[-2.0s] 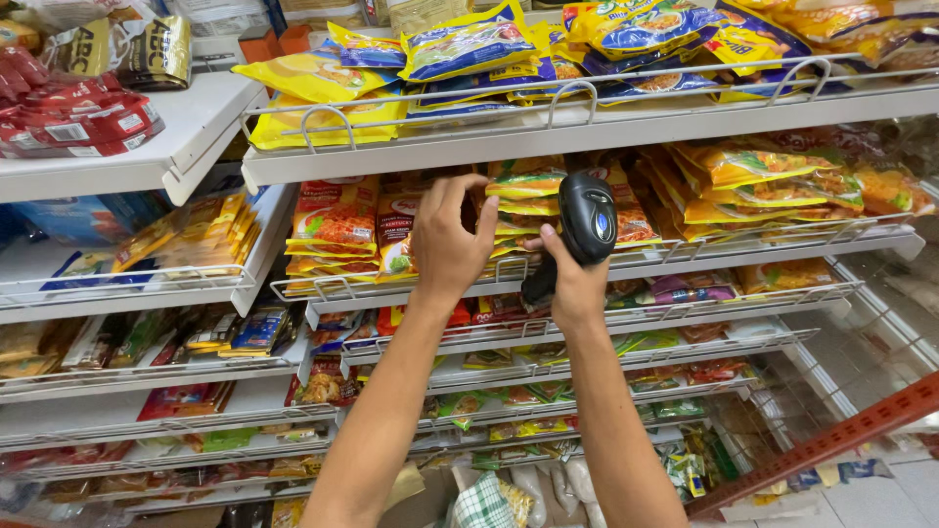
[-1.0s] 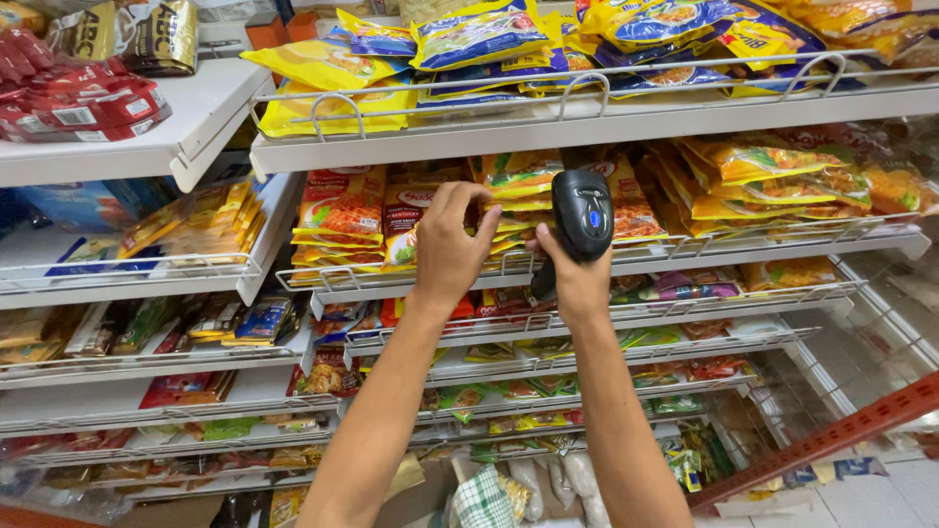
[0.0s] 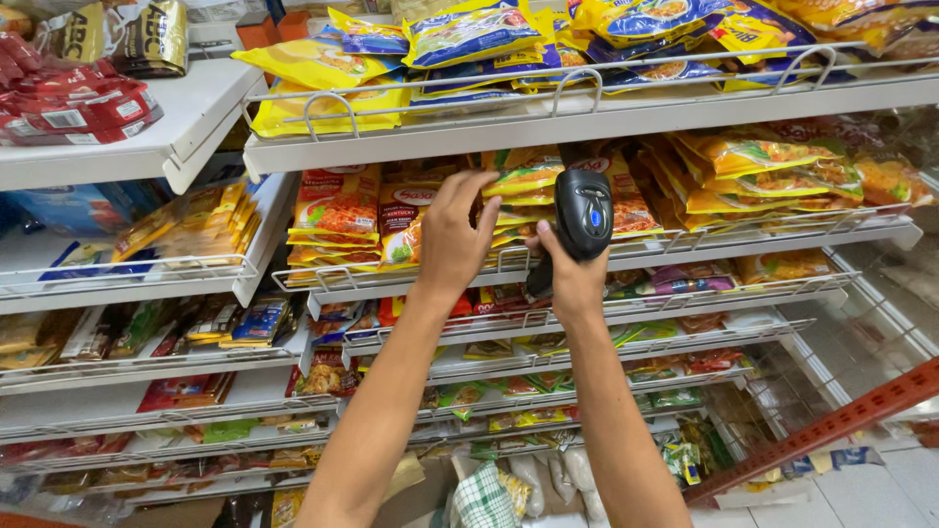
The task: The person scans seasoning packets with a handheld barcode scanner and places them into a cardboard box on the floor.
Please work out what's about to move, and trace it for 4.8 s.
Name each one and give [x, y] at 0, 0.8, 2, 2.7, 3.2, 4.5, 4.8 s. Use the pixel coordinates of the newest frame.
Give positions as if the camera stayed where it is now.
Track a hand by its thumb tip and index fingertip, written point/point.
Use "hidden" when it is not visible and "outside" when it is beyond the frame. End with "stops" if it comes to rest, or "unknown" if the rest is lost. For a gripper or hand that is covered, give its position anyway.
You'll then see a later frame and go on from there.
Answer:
black handheld barcode scanner: [582, 216] [574, 242] [461, 256] [531, 262] [563, 207] [468, 364] [421, 429]
yellow and green seasoning packet: [522, 173] [511, 168] [499, 172] [499, 172] [499, 172] [499, 172] hidden
left hand: [499, 201]/[493, 175] [485, 205]/[476, 171] [426, 239]/[418, 222] [445, 230]/[440, 210] [485, 200]/[489, 175] [416, 363]/[414, 357] [375, 452]/[374, 445]
right hand: [541, 227]/[553, 217] [529, 241]/[544, 235] [428, 274]/[450, 250] [489, 266]/[503, 251] [523, 228]/[539, 208] [432, 375]/[437, 342] [398, 449]/[412, 431]

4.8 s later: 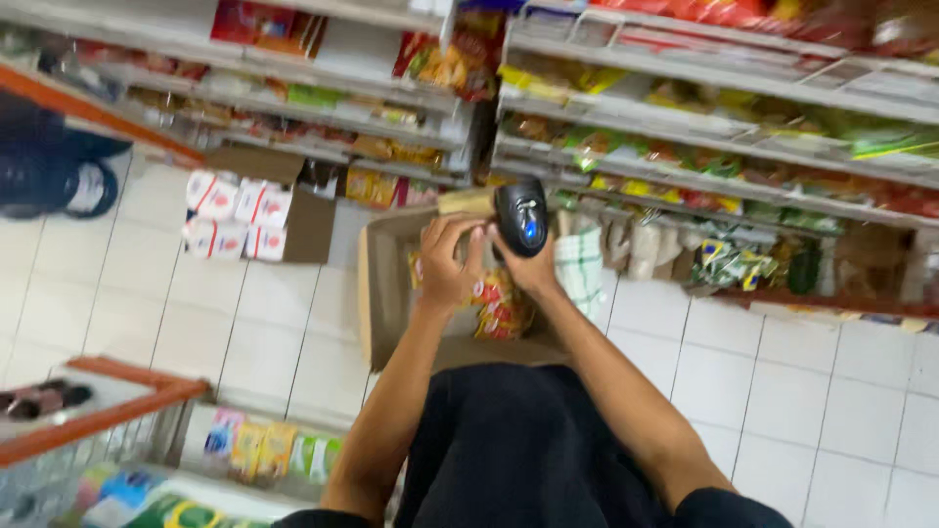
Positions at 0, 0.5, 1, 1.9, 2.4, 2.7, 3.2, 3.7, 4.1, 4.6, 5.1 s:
black handheld barcode scanner: [521, 217] [523, 282] [505, 288] [503, 282] [518, 279] [517, 267] [546, 273] [638, 279] [604, 273] [608, 278] [633, 266]
yellow and red Sasa seasoning packet: [471, 316] [456, 291] [467, 279] [480, 303] [474, 263] [465, 279] [483, 284] [566, 305] [557, 298] [547, 307] [561, 276]
left hand: [477, 233]/[477, 225] [454, 304]/[449, 299] [480, 295]/[474, 284] [476, 301]/[473, 286] [459, 274]/[458, 274] [431, 300]/[433, 289] [459, 296]/[458, 278] [520, 299]/[505, 276] [560, 303]/[564, 282] [519, 278]/[529, 266] [571, 323]/[562, 274]
right hand: [491, 230]/[509, 215] [503, 284]/[512, 281] [495, 279]/[491, 286] [491, 275]/[491, 279] [504, 274]/[504, 279] [503, 270]/[504, 272] [509, 293]/[523, 265] [604, 314]/[608, 273] [588, 298]/[582, 282] [578, 310]/[580, 279] [596, 299]/[607, 276]

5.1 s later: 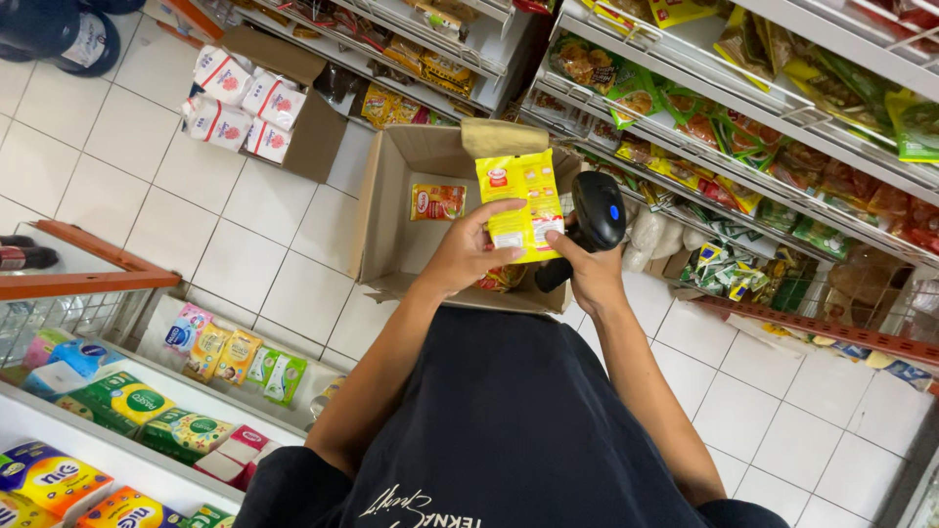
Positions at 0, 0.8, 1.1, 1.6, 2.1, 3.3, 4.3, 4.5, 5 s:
black handheld barcode scanner: [594, 214] [567, 280] [600, 296] [635, 224] [612, 194] outside outside outside outside
yellow and red Sasa seasoning packet: [521, 205] [538, 187] [574, 191] [605, 201] [547, 197] outside outside outside outside
left hand: [519, 254]/[523, 206] [537, 249]/[535, 184] [569, 253]/[567, 189] [615, 266]/[602, 211] [519, 202]/[525, 190] outside outside outside outside
right hand: [551, 239]/[567, 220] [544, 309]/[551, 311] [579, 327]/[585, 327] [590, 254]/[604, 224] [575, 229]/[573, 199] outside outside outside outside

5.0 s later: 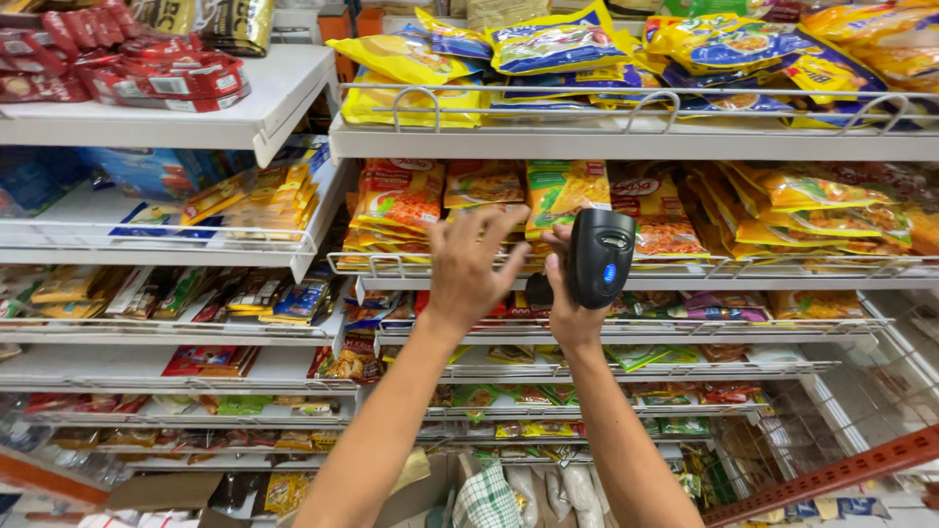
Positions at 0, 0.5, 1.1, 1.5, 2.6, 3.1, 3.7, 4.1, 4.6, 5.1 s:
black handheld barcode scanner: [600, 258] [644, 250] [630, 231] [631, 242] [607, 242] [505, 275] [444, 246] [419, 226] [420, 268] [456, 430]
left hand: [527, 250]/[522, 210] [548, 222]/[546, 201] [550, 208]/[552, 187] [554, 227]/[549, 200] [540, 221]/[541, 201] [411, 246]/[395, 225] [361, 213]/[355, 202] [354, 216]/[346, 203] [361, 241]/[344, 214] [383, 459]/[386, 453]
right hand: [553, 258]/[570, 230] [597, 251]/[618, 234] [586, 245]/[611, 225] [588, 250]/[604, 239] [567, 248]/[588, 238] [468, 285]/[474, 278] [409, 267]/[420, 259] [391, 249]/[407, 231] [390, 275]/[410, 237] [437, 448]/[429, 433]

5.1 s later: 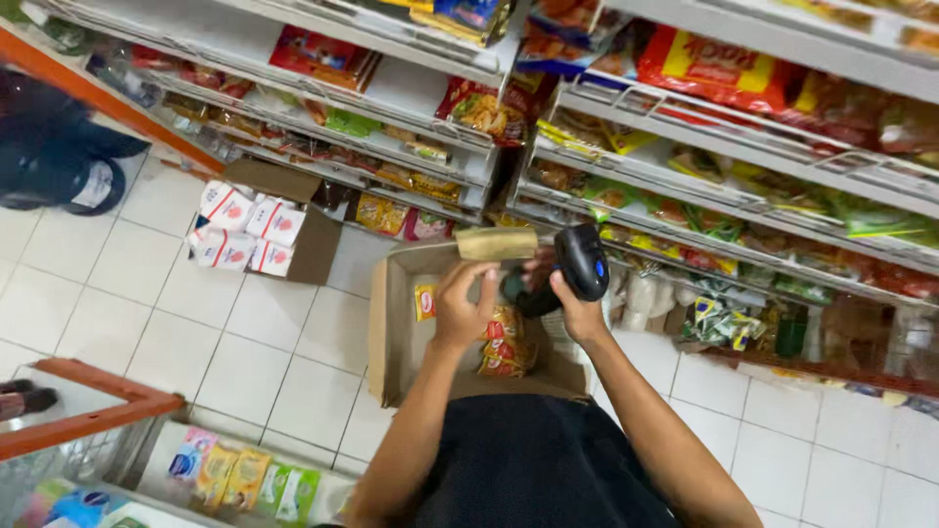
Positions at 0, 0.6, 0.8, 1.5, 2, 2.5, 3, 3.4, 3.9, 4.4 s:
black handheld barcode scanner: [578, 264] [524, 323] [521, 326] [516, 328] [510, 325] [567, 315] [597, 339] [580, 356] [547, 346] [575, 345]
yellow and red Sasa seasoning packet: [502, 324] [502, 324] [502, 324] [502, 324] [502, 324] [489, 326] [501, 353] [503, 355] [499, 357] [512, 363]
green and white checkered cloth: [551, 315] [551, 315] [551, 315] [551, 315] [551, 315] [551, 315] [563, 342] [547, 365] [525, 352] [551, 358]
left hand: [496, 267]/[499, 261] [474, 321]/[472, 322] [479, 333]/[477, 329] [478, 330]/[485, 328] [486, 330]/[487, 333] [490, 333]/[493, 330] [480, 340]/[487, 344] [471, 340]/[478, 346] [478, 369]/[484, 375] [483, 388]/[494, 374]
right hand: [551, 275]/[544, 254] [504, 328]/[510, 329] [502, 326]/[507, 320] [499, 329]/[499, 332] [491, 328]/[493, 332] [554, 326]/[566, 311] [571, 353]/[577, 346] [552, 374]/[558, 366] [512, 369]/[522, 354] [547, 377]/[555, 353]

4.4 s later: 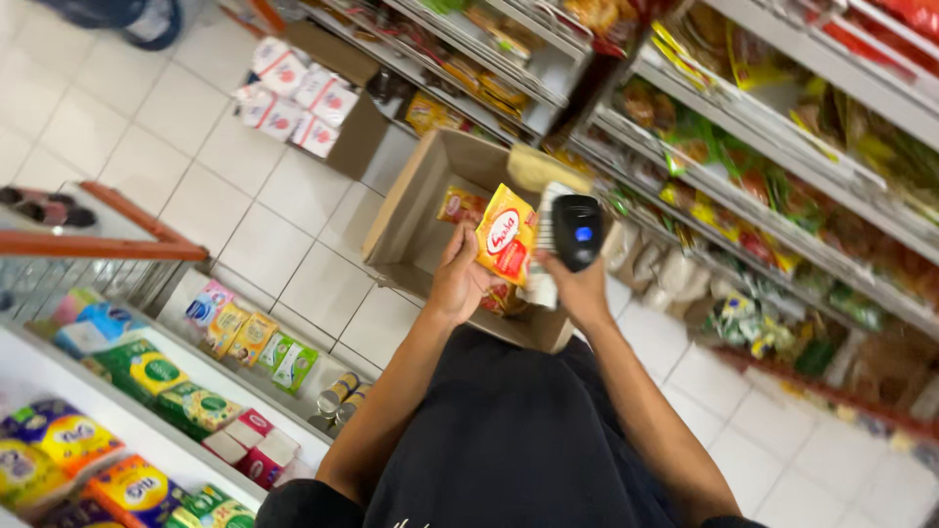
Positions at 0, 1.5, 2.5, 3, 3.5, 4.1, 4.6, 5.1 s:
black handheld barcode scanner: [575, 232] [606, 242] [653, 262] [607, 263] [683, 239] [614, 288] [654, 270] [806, 225]
yellow and red Sasa seasoning packet: [506, 235] [525, 290] [553, 259] [536, 253] [586, 215] [567, 179] [587, 178] [702, 202]
green and white checkered cloth: [547, 242] [593, 318] [684, 274] [763, 294] stops
left hand: [468, 237]/[484, 231] [529, 241]/[555, 248] [557, 221]/[559, 239] [540, 213]/[562, 211] [600, 252]/[587, 203] [590, 246]/[594, 193] [602, 251]/[619, 195] [689, 253]/[685, 193]
right hand: [537, 255]/[553, 237] [576, 275]/[574, 250] [628, 264]/[651, 255] [578, 284]/[592, 258] [637, 248]/[653, 235] [590, 314]/[595, 312] [613, 287]/[625, 271] [751, 247]/[747, 199]

